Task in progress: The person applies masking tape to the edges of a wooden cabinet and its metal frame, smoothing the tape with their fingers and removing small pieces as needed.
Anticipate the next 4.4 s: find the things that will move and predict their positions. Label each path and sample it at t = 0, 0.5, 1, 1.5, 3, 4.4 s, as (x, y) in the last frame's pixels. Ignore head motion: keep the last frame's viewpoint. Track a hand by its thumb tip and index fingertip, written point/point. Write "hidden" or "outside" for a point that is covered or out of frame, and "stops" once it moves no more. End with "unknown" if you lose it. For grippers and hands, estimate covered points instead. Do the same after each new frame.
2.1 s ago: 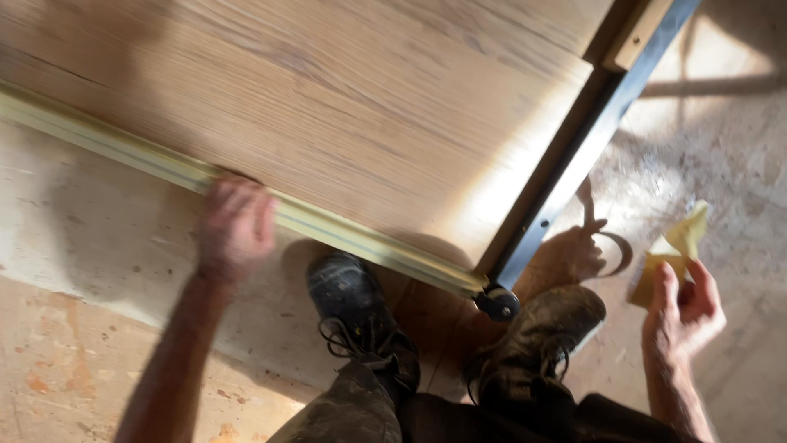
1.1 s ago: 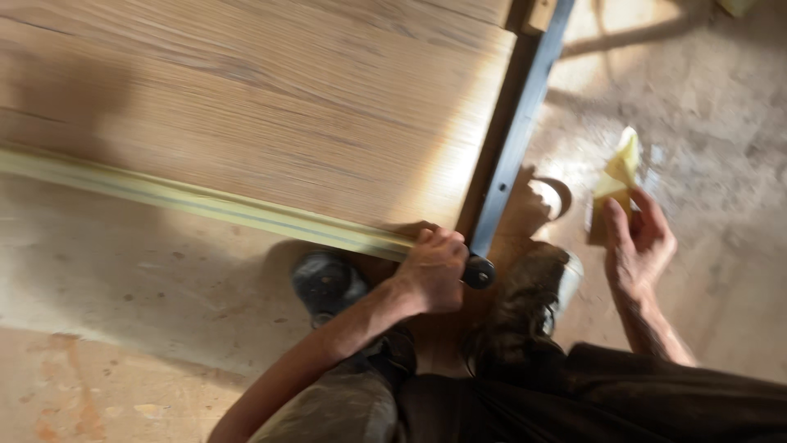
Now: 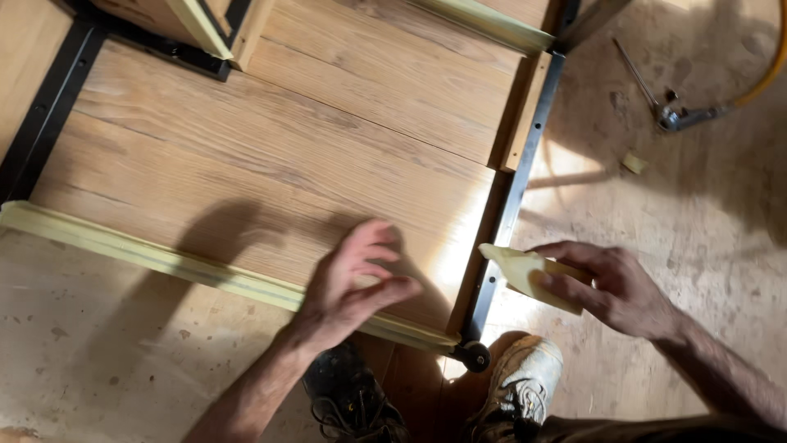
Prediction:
yellow masking tape roll: (556, 284) (515, 307) (515, 273) (533, 150) (522, 137) (524, 25)
strip of yellow masking tape: hidden hidden hidden (449, 195) (488, 244) (434, 276)
left hand: (410, 288)/(396, 225) (449, 303)/(454, 287) (434, 259)/(425, 266) (375, 226)/(373, 234) (457, 323)/(455, 323) (425, 371)/(424, 369)
right hand: (549, 278)/(529, 264) (504, 323)/(484, 279) (500, 282)/(485, 239) (538, 156)/(515, 144) (513, 154)/(525, 143) (516, 4)/(534, 8)

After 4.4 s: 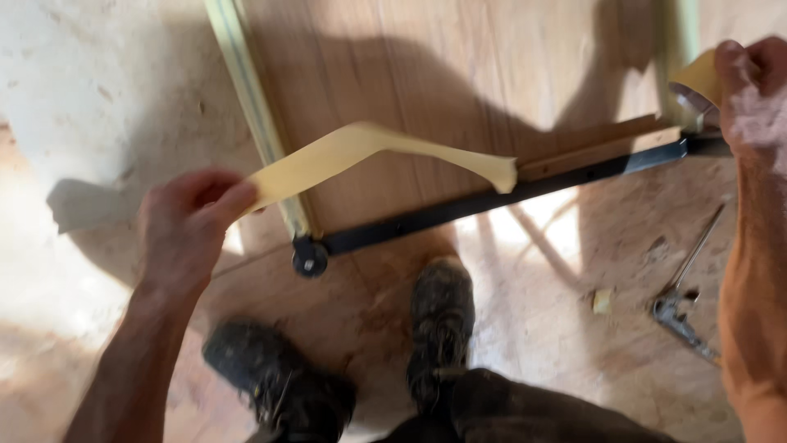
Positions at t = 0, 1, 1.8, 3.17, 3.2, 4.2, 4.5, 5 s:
yellow masking tape roll: (701, 86) (616, 78) stops
strip of yellow masking tape: (366, 138) (379, 181) (536, 281) (408, 210) (408, 212) (391, 212) (389, 214) (397, 208)
left hand: (254, 190)/(257, 192) (236, 203)/(229, 174) (501, 268)/(498, 264) (296, 215)/(290, 213) (299, 216)/(291, 216) (316, 236)/(277, 228) (319, 242)/(285, 234) (314, 250)/(290, 238)
right hand: (729, 43)/(733, 72) (501, 179)/(497, 153) (491, 284)/(484, 173) (359, 212)/(366, 216) (359, 214)/(366, 217) (359, 212)/(372, 213) (362, 213)/(371, 213) (400, 206)/(403, 196)

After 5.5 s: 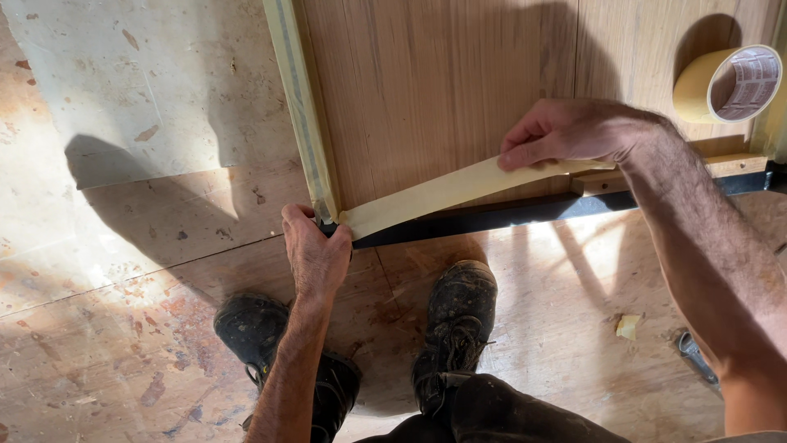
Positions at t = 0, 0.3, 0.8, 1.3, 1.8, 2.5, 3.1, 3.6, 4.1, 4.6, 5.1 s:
strip of yellow masking tape: (467, 183) (467, 213) (463, 206) (465, 208) (464, 209) (468, 210) (479, 204) (484, 195) (471, 192) (471, 202) (450, 216)
left hand: (338, 233)/(311, 217) (339, 233)/(312, 216) (341, 233)/(312, 217) (341, 225)/(326, 208) (372, 255)/(366, 226) (435, 246)/(395, 230) (420, 271)/(372, 219) (412, 267)/(375, 233) (402, 269)/(372, 226) (468, 265)/(432, 221) (544, 264)/(500, 212)
right hand: (506, 164)/(511, 180) (503, 208)/(511, 214) (491, 201)/(504, 203) (487, 207)/(504, 205) (491, 211)/(505, 205) (500, 206)/(527, 210) (507, 198)/(509, 189) (580, 152)/(572, 145) (579, 150)/(581, 147) (569, 174)/(580, 161) (566, 177)/(579, 161)

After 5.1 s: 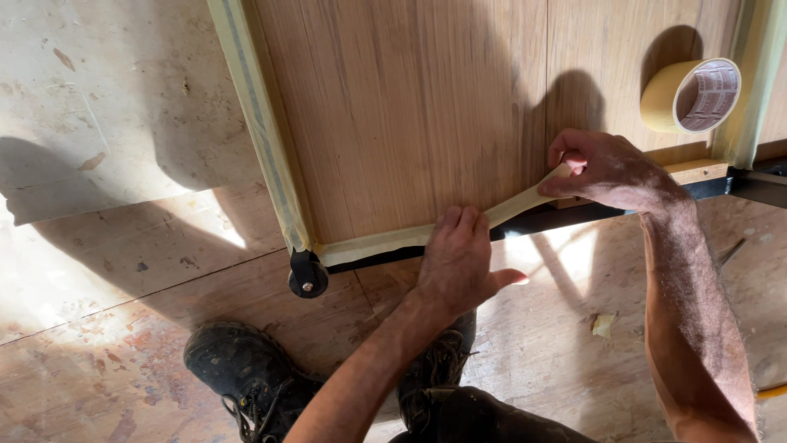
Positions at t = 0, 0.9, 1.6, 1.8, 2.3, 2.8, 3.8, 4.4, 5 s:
strip of yellow masking tape: (430, 234) (445, 223) (452, 216) (449, 210) (438, 215) (431, 226) (437, 224) (436, 227) (425, 231)
left hand: (526, 280)/(481, 229) (491, 267)/(472, 229) (473, 266)/(447, 230) (436, 264)/(406, 240) (441, 273)/(406, 239) (513, 258)/(482, 216) (472, 273)/(425, 232) (543, 275)/(497, 215) (504, 260)/(487, 219)
right hand: (545, 192)/(557, 175) (540, 181)/(559, 155) (545, 156)/(572, 134) (546, 154)/(569, 138) (540, 164)/(564, 147) (538, 177)/(560, 161) (544, 173)/(552, 154) (542, 186)/(551, 164) (533, 188)/(547, 163)

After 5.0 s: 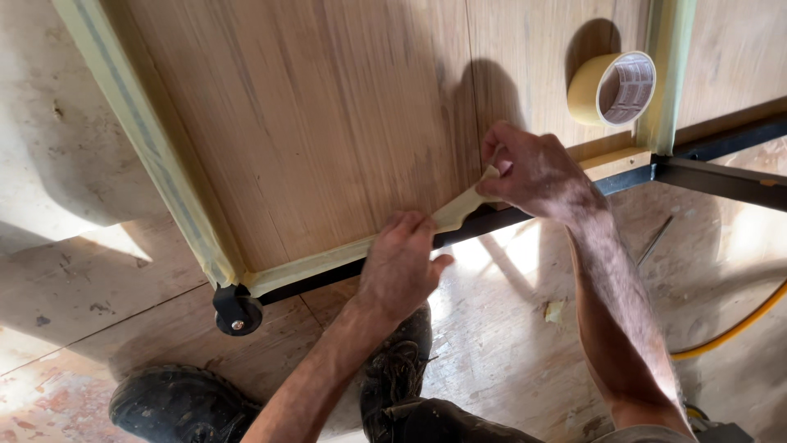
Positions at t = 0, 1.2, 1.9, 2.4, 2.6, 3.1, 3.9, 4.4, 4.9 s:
left hand: (453, 266)/(433, 226) (503, 258)/(482, 211) (440, 293)/(450, 261) (360, 308)/(371, 278) (310, 360)/(310, 356) (393, 269)/(382, 251) (494, 219)/(503, 180) (494, 236)/(483, 212) (484, 236)/(480, 213)
right hand: (473, 193)/(485, 166) (477, 194)/(489, 172) (460, 250)/(460, 219) (366, 318)/(366, 265) (317, 331)/(302, 291) (489, 255)/(459, 231) (568, 181)/(562, 169) (515, 177)/(514, 178) (497, 177)/(506, 192)

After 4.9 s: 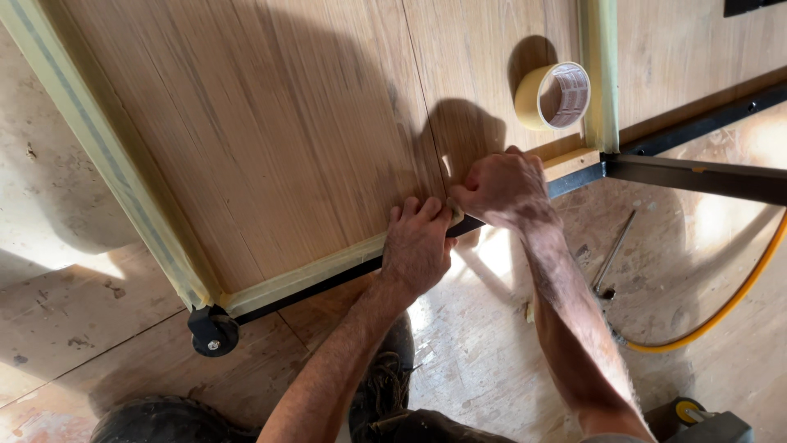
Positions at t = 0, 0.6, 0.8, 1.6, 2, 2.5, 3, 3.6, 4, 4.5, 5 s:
left hand: (452, 244)/(447, 223) (458, 242)/(450, 222) (456, 243)/(448, 224) (447, 242)/(438, 241) (452, 243)/(443, 227) (451, 243)/(450, 210) (397, 294)/(398, 254) (426, 258)/(413, 238) (388, 301)/(397, 275) (313, 300)/(268, 277) (199, 280)/(143, 289)
right hand: (458, 188)/(469, 201) (449, 197)/(457, 203) (452, 200)/(455, 209) (449, 215)/(448, 214) (500, 194)/(496, 186) (466, 214)/(465, 205) (448, 200)/(452, 202) (478, 291)/(477, 288) (475, 208)/(494, 203) (434, 231)/(439, 238) (274, 313)/(285, 303)

